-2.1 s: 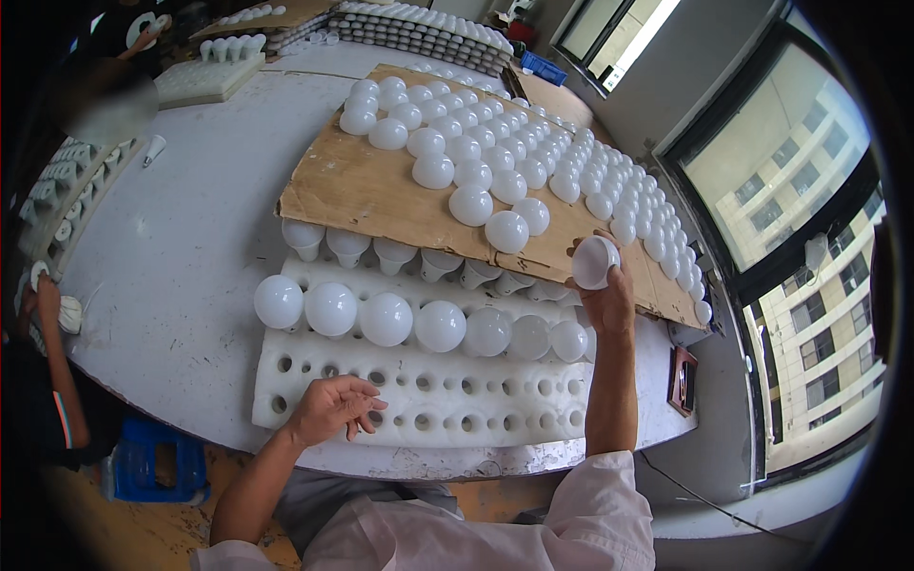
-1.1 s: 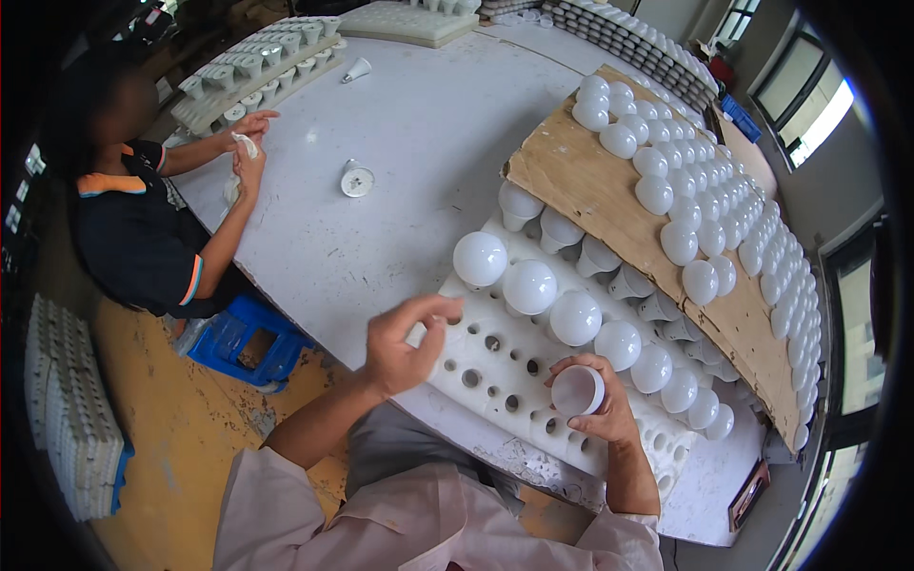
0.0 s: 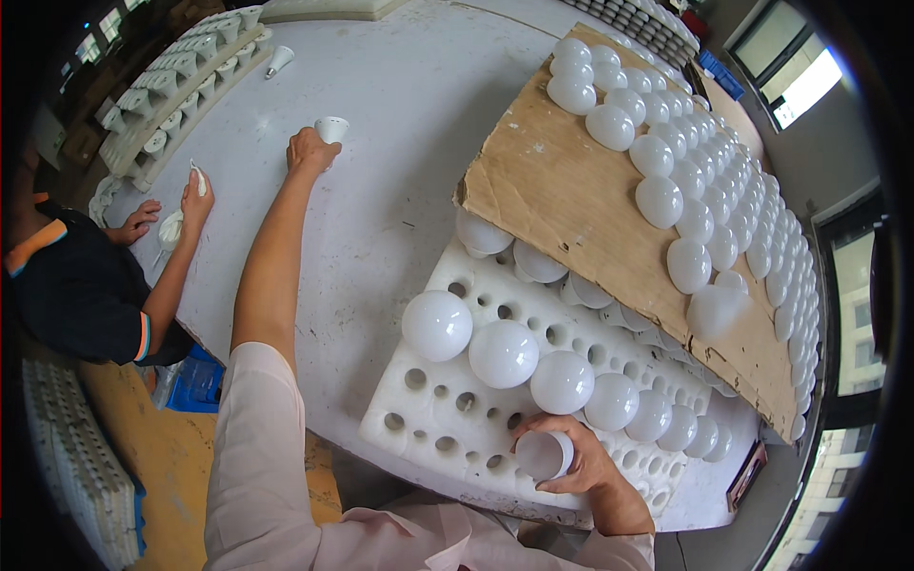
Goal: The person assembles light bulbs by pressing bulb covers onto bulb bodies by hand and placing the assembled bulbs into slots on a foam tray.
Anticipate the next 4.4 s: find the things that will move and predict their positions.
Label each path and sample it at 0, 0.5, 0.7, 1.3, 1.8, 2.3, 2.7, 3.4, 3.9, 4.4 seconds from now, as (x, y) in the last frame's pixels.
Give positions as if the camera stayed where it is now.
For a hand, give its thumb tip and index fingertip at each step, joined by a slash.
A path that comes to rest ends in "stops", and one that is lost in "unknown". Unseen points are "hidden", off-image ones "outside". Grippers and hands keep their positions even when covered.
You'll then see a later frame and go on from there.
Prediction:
white dome bulb cover: (544, 453) (551, 443) (544, 447) (534, 456) (533, 456) (531, 457) (527, 459) (521, 456) (527, 461) (527, 467)
white LED bulb body: (328, 133) (311, 368) (392, 476) (506, 516) (507, 513) (508, 512) (512, 509) (530, 520) (537, 525) (537, 529)
left hand: (332, 149)/(313, 149) (302, 368)/(325, 339) (404, 459)/(408, 411) (473, 486)/(476, 446) (472, 486)/(474, 445) (474, 483)/(472, 447) (477, 483)/(477, 442) (510, 477)/(500, 433) (516, 476)/(500, 438) (521, 481)/(499, 443)
right hand: (535, 489)/(529, 428) (539, 483)/(541, 414) (530, 486)/(534, 418) (516, 488)/(522, 430) (514, 487)/(522, 430) (512, 487)/(520, 430) (506, 485)/(514, 426) (504, 477)/(511, 430) (499, 468)/(519, 442) (500, 472)/(518, 456)

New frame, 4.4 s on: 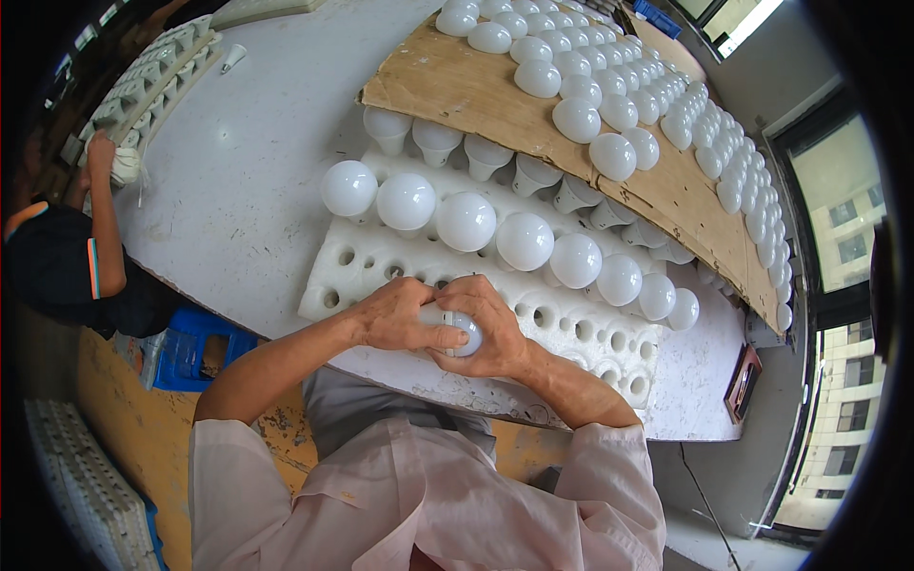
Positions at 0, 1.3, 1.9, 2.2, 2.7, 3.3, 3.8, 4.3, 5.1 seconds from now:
white dome bulb cover: (463, 333) (467, 346) (468, 291) (454, 294) (300, 230) (282, 228) (326, 236) stops
white LED bulb body: (431, 317) (434, 327) (425, 311) (418, 319) (324, 269) (315, 251) (345, 257) stops
left hand: (456, 344)/(437, 321) (461, 351)/(442, 342) (449, 281)/(462, 310) (447, 298)/(459, 299) (263, 244)/(328, 220) (261, 244)/(294, 203) (316, 263)/(299, 204) (271, 252)/(275, 217) (277, 290)/(292, 274)
right hand: (438, 344)/(441, 305) (443, 349)/(444, 318) (442, 331)/(469, 256) (436, 338)/(458, 252) (462, 320)/(463, 277) (466, 317)/(460, 287) (458, 320)/(453, 294) (567, 255)/(581, 220) (695, 141)/(716, 139)

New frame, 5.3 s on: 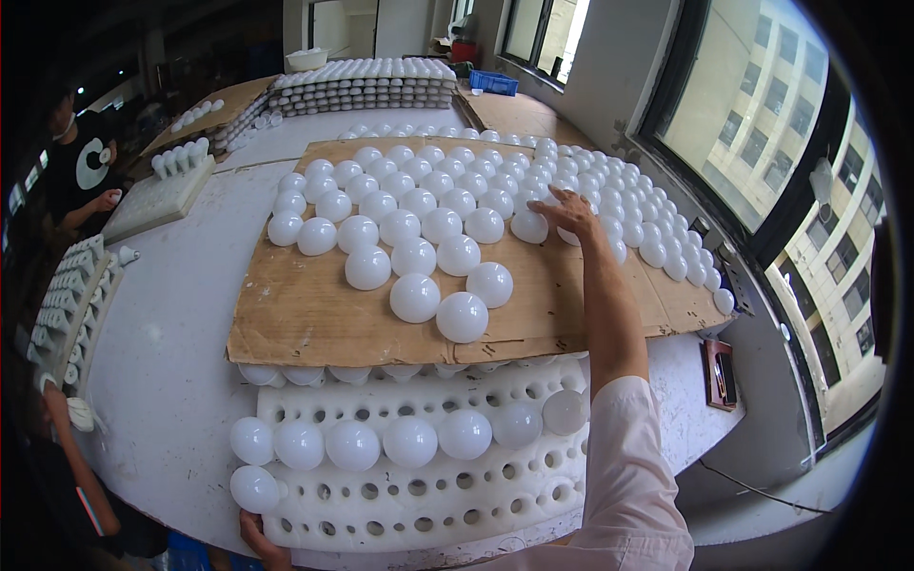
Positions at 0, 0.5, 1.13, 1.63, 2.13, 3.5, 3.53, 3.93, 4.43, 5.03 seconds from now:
white dome bulb cover: (571, 230) (580, 264) (588, 259) (440, 497) (406, 520) (400, 522) (401, 522) (400, 525) (396, 528) (405, 541)
white LED bulb body: hidden hidden (123, 451) (123, 451) (146, 363) outside outside outside outside (345, 570)
white dome bulb cover: (530, 226) (542, 274) (537, 288) stops
white dome bulb cover: (554, 208) (554, 240) (545, 250) stops
left hand: (252, 513)/(252, 496) (244, 512)/(252, 493) (240, 513)/(254, 494) (205, 459)/(192, 440) (178, 365)/(161, 354) (379, 562)/(368, 525) (378, 563)/(368, 525) (382, 559)/(370, 524) (390, 556)/(372, 519) (413, 556)/(391, 525)
right hand: (538, 207)/(561, 191) (539, 253)/(545, 227) (576, 270)/(592, 236) (463, 535)/(427, 452) (433, 557)/(385, 508) (414, 552)/(376, 497) (414, 552)/(375, 498) (409, 555)/(373, 500) (401, 553)/(370, 498) (396, 549)/(370, 540)

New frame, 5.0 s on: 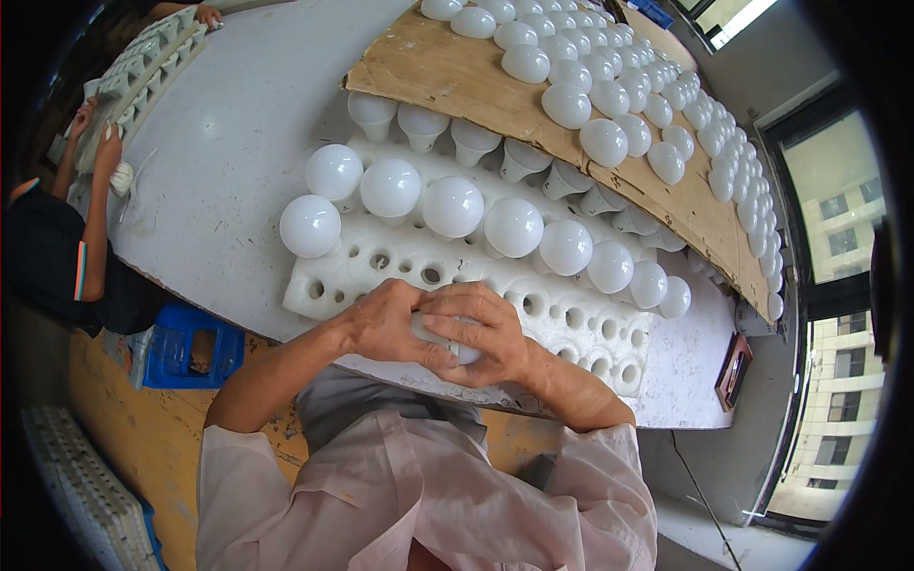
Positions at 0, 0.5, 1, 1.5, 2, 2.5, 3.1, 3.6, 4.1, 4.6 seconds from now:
white dome bulb cover: (460, 340) (468, 346) (465, 334) (468, 335) (466, 330) (465, 325) (455, 333) (448, 315) (263, 284) (300, 284)
white LED bulb body: (424, 327) (432, 324) (435, 321) (438, 321) (440, 321) (443, 320) (440, 334) (420, 318) (295, 292) (332, 291)
left hand: (452, 366)/(435, 326) (456, 369)/(433, 335) (467, 356)/(427, 320) (475, 356)/(438, 325) (469, 350)/(440, 320) (466, 355)/(427, 312) (464, 357)/(433, 320) (451, 355)/(422, 289) (283, 305)/(268, 253) (261, 298)/(267, 245)
right hand: (437, 352)/(428, 322) (444, 345)/(445, 336) (441, 337)/(442, 309) (435, 351)/(448, 303) (432, 342)/(433, 326) (444, 342)/(441, 301) (433, 343)/(434, 318) (436, 346)/(445, 275) (442, 335)/(436, 297) (445, 337)/(436, 306)

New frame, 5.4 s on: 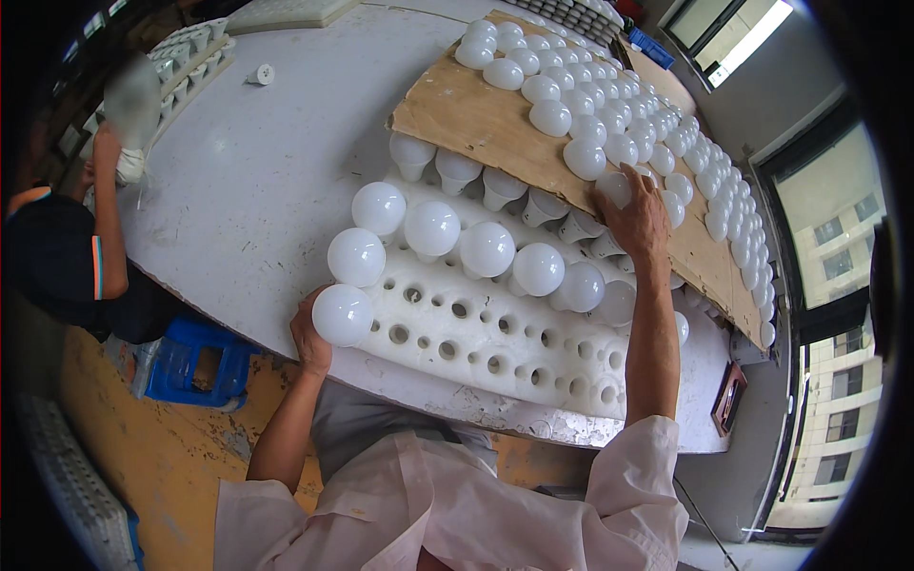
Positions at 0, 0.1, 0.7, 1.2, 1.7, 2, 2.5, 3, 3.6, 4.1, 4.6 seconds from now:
white dome bulb cover: (614, 191) (614, 186) (474, 353) (485, 339) (488, 328) (493, 341) (487, 335) (487, 336) (482, 338) (482, 358) (472, 362)
white LED bulb body: hidden hidden hidden (91, 138) (91, 138) (91, 138) (91, 138) (272, 185) (414, 388) (447, 378) (449, 373)
left hand: (319, 303)/(328, 297) (313, 305)/(321, 298) (339, 300)/(348, 297) (298, 241)/(307, 244) (302, 245)/(298, 242) (302, 250)/(296, 244) (232, 206)/(229, 164) (282, 212)/(270, 189) (431, 420)/(425, 360) (438, 403)/(435, 356) (442, 400)/(440, 352)
right hand: (600, 196)/(625, 166) (602, 190)/(628, 162) (479, 377)/(459, 337) (489, 366)/(473, 316) (482, 363)/(469, 301) (495, 366)/(468, 314) (485, 370)/(468, 311) (478, 379)/(476, 313) (474, 382)/(463, 308) (477, 402)/(459, 328) (463, 402)/(448, 327)

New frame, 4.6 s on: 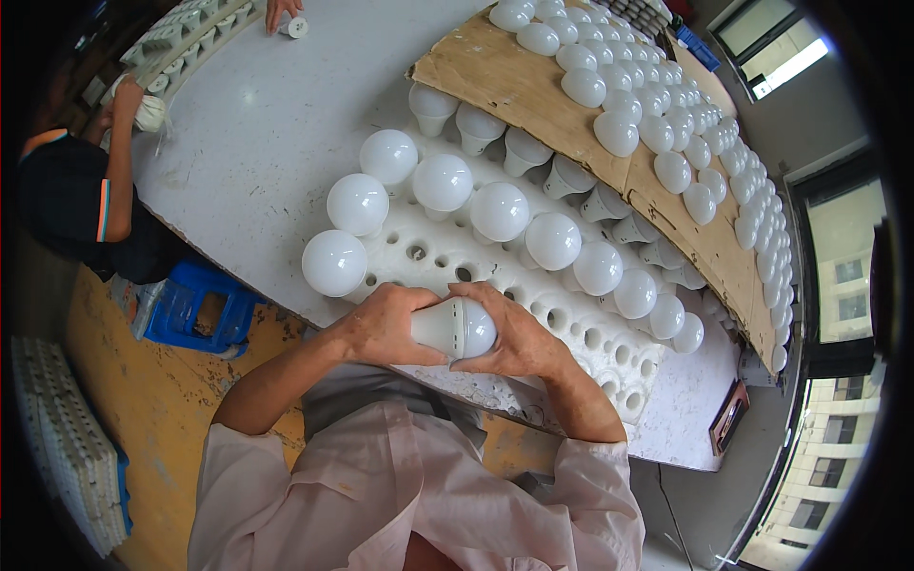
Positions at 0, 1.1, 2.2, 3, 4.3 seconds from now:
white dome bulb cover: (474, 328) (491, 361) (413, 232) stops
white dome bulb cover: (615, 133) (615, 133) (615, 133) (615, 133) (536, 302)
white LED bulb body: hidden hidden (232, 120) (277, 80) (325, 340)
left hand: (436, 364)/(442, 314) (475, 385)/(457, 342) (368, 356)/(363, 338) (282, 100)/(264, 91) (323, 384)/(358, 334)
right hand: (458, 370)/(453, 288) (465, 373)/(464, 352) (446, 281)/(441, 219) (615, 200)/(633, 155) (516, 360)/(526, 261)

